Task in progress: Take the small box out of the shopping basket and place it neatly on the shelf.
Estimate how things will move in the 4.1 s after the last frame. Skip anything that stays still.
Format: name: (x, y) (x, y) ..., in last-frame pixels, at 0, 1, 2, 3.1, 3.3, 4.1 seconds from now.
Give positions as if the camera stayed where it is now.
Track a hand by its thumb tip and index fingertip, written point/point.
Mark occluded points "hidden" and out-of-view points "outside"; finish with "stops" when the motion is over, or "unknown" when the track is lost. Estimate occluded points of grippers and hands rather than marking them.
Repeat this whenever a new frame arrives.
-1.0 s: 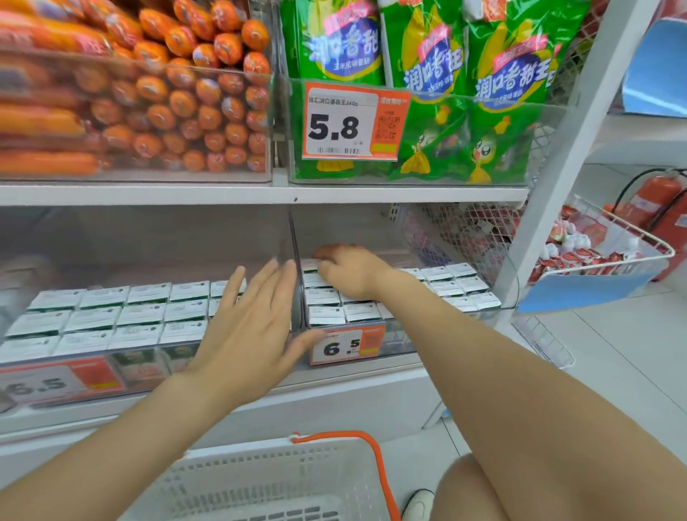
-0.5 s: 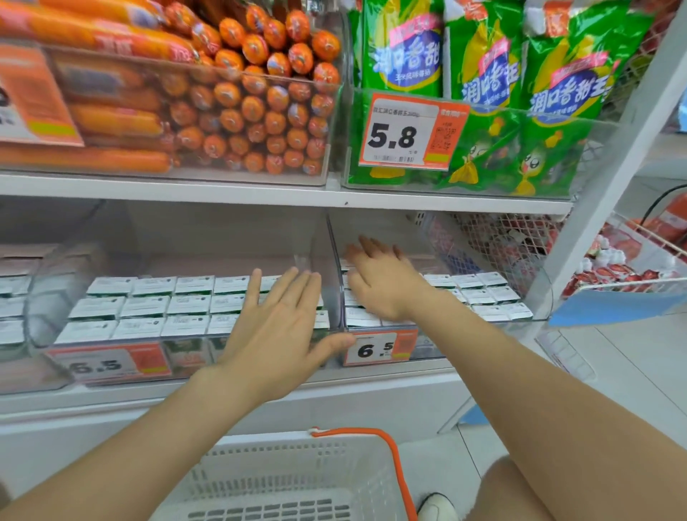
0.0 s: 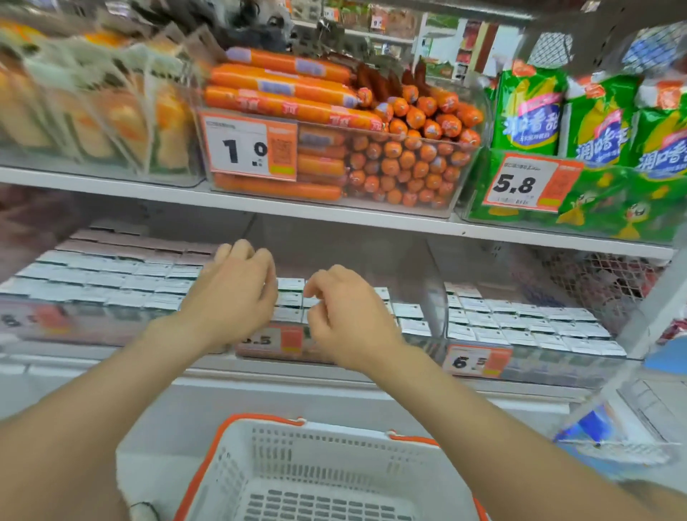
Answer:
left hand: (273, 278)/(268, 279) (152, 281)/(163, 261) (95, 280)/(104, 263) (63, 274)/(49, 251) (78, 265)/(64, 262) (145, 283)/(152, 274)
right hand: (318, 304)/(309, 296) (186, 251)/(202, 252) (116, 251)/(146, 254) (78, 228)/(102, 219) (74, 226)/(92, 219) (207, 252)/(202, 257)

